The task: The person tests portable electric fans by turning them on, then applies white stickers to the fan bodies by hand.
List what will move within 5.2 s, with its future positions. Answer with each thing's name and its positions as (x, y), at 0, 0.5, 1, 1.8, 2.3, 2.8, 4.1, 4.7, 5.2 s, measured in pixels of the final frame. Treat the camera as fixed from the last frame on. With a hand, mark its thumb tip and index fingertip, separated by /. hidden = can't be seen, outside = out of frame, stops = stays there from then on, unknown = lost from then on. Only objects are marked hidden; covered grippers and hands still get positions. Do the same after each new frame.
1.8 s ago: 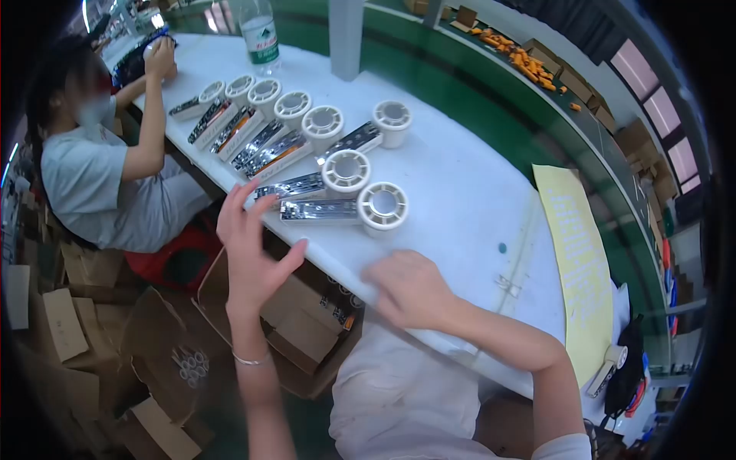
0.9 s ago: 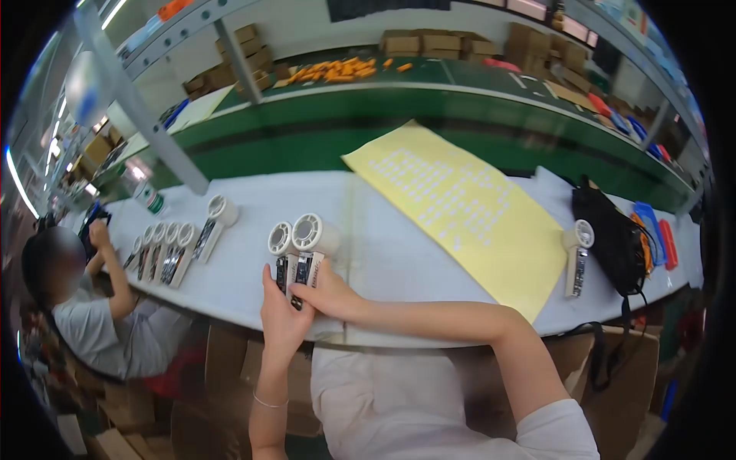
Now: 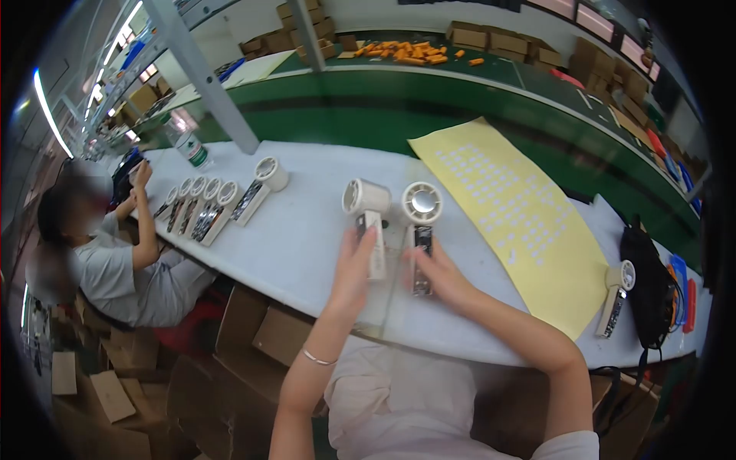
white handheld fan: (422, 230) (421, 235) (411, 240) (410, 240) (409, 239) (409, 239) (408, 236) (395, 226) (391, 227)
white handheld fan: (368, 221) (375, 239) (367, 246) (366, 244) (365, 242) (365, 243) (351, 241) (334, 245) (335, 246)
left hand: (370, 229)/(373, 227) (390, 258)/(374, 241) (384, 262)/(371, 243) (383, 260)/(368, 245) (382, 259)/(368, 244) (380, 257)/(368, 245) (354, 251)/(360, 246) (339, 254)/(349, 252) (340, 254)/(350, 252)
right hand: (412, 252)/(407, 243) (417, 255)/(408, 254) (409, 265)/(403, 241) (406, 261)/(400, 250) (405, 261)/(399, 249) (406, 259)/(400, 252) (409, 243)/(402, 258) (392, 236)/(386, 248) (392, 239)/(385, 250)

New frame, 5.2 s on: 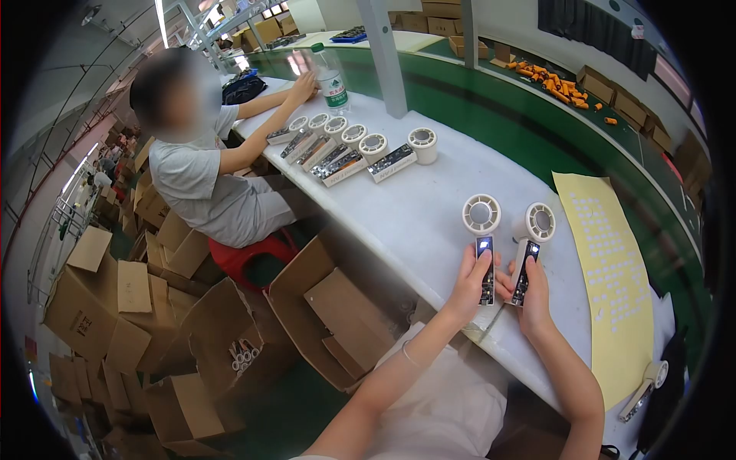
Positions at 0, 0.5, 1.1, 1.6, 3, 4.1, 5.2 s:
white handheld fan: (483, 242) (481, 242) (482, 240) (483, 239) (488, 238) (496, 238) (497, 226)
left hand: (485, 251)/(491, 253) (484, 252)/(490, 251) (485, 252)/(490, 252) (487, 251)/(491, 249) (491, 249)/(492, 254) (513, 283)/(495, 255) (505, 256)/(498, 247)
right hand: (531, 257)/(520, 264) (530, 257)/(518, 265) (531, 255)/(517, 265) (532, 255)/(512, 268) (524, 258)/(511, 258) (516, 261)/(508, 255) (528, 247)/(513, 252)

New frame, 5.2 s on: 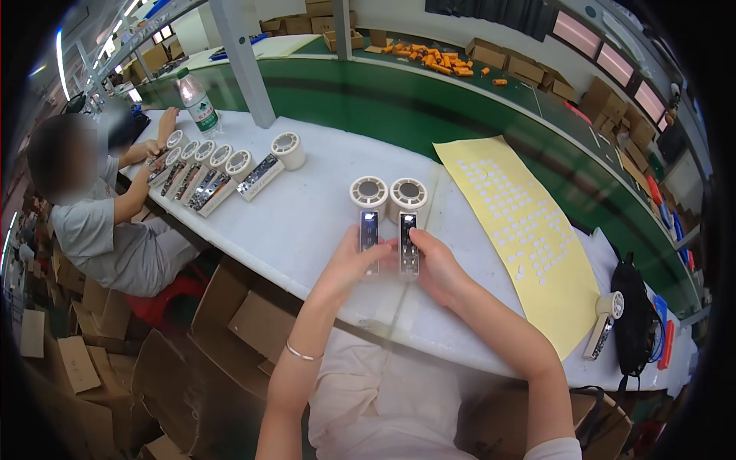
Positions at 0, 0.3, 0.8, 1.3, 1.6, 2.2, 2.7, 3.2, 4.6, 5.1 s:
white handheld fan: (408, 220) (404, 182) stops
white handheld fan: (369, 216) (373, 171) stops
white handheld fan: (273, 161) (273, 161) (273, 161) (274, 157) (271, 158) (282, 211) (321, 232) (324, 229) stops
white handheld fan: (227, 178) (227, 178) (227, 178) (228, 177) (230, 177) (235, 180) (264, 209) (283, 231) stops
left hand: (386, 245)/(379, 237) (374, 199)/(381, 187) (257, 186)/(235, 166) (215, 195)/(210, 183) (213, 196)/(212, 183) (233, 198)/(229, 190) (275, 220)/(278, 213) (301, 243)/(295, 229) (299, 241)/(297, 229) (293, 237)/(298, 227)
right hand: (413, 228)/(399, 237) (401, 185)/(393, 202) (338, 180)/(352, 184) (258, 165)/(273, 183) (258, 163)/(268, 185) (274, 223)/(274, 226) (309, 255)/(314, 245) (324, 248)/(316, 236) stops

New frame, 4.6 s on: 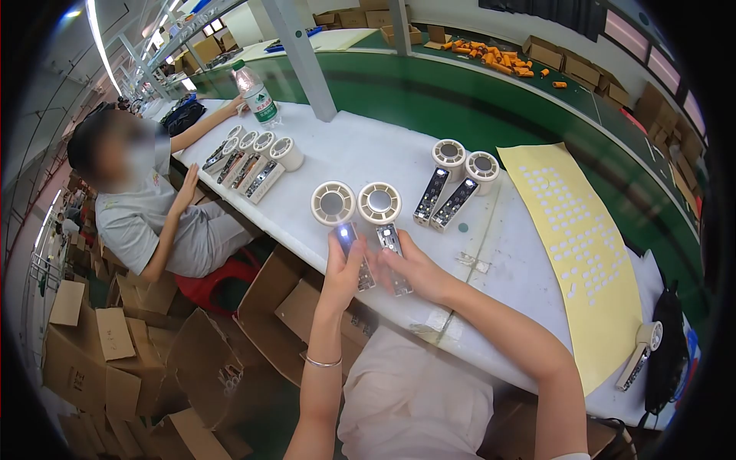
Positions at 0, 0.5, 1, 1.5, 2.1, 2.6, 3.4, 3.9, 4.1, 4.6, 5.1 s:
right hand: (384, 247)/(380, 238) (384, 244)/(380, 238) (384, 246)/(380, 237) (392, 237)/(383, 244) (391, 238)/(382, 246) stops

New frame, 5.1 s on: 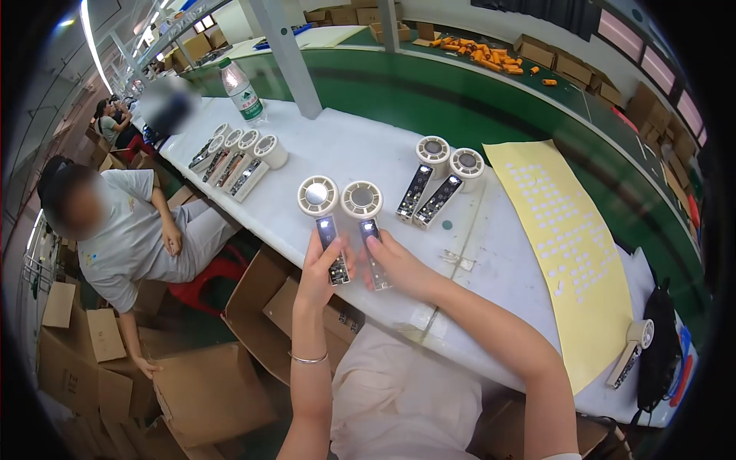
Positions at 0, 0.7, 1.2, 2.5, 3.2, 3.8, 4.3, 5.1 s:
white handheld fan: (368, 225) (369, 224) (388, 160) stops
white handheld fan: (325, 222) (329, 215) (354, 153) (360, 155) stops
white handheld fan: (256, 162) (256, 162) (256, 162) (261, 164) (321, 234) (320, 235) (326, 232) (332, 229)
white handheld fan: (239, 154) (239, 154) (239, 154) (241, 161) (285, 225) (295, 224) (296, 224) (302, 223)
left hand: (337, 238)/(341, 222) (340, 232)/(345, 220) (354, 160)/(362, 161) (263, 189)/(248, 183) (309, 285)/(300, 259) (287, 230)/(296, 227) (291, 244)/(270, 219) (295, 241)/(273, 212)
right hand: (371, 235)/(361, 249) (368, 234)/(362, 244) (366, 164)/(378, 167) (301, 243)/(288, 219) (294, 241)/(292, 244) (297, 245)/(298, 248) (304, 237)/(303, 243) (310, 229)/(306, 235)

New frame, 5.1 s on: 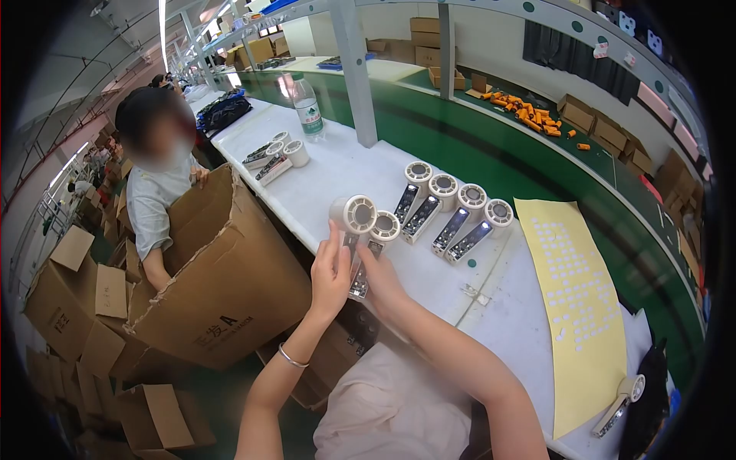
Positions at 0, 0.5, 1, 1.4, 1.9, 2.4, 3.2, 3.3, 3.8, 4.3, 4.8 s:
white handheld fan: (375, 247) (376, 247) (379, 246) (376, 249) (379, 249) (380, 248) (363, 251) (361, 253) (353, 257) (338, 262) (323, 273)
white handheld fan: (351, 236) (354, 239) (352, 239) (346, 246) (350, 247) (350, 246) (307, 224) (308, 226) (308, 229) (286, 239) (273, 252)
left hand: (345, 249)/(331, 220) (346, 252)/(332, 227) (344, 254)/(327, 225) (335, 251)/(335, 242) (338, 251)/(338, 243) (338, 247)/(341, 242) (305, 231)/(300, 228) (310, 230)/(300, 228) (320, 235)/(301, 231) (306, 247)/(292, 243) (298, 256)/(286, 250)
right hand: (359, 242)/(352, 247) (363, 240)/(353, 246) (359, 241)/(355, 242) (354, 247)/(352, 248) (355, 249)/(355, 249) (358, 246)/(360, 250) (336, 270)/(347, 260) (336, 272)/(345, 260) (330, 283)/(340, 262) (320, 289)/(327, 272) (316, 300)/(328, 276)

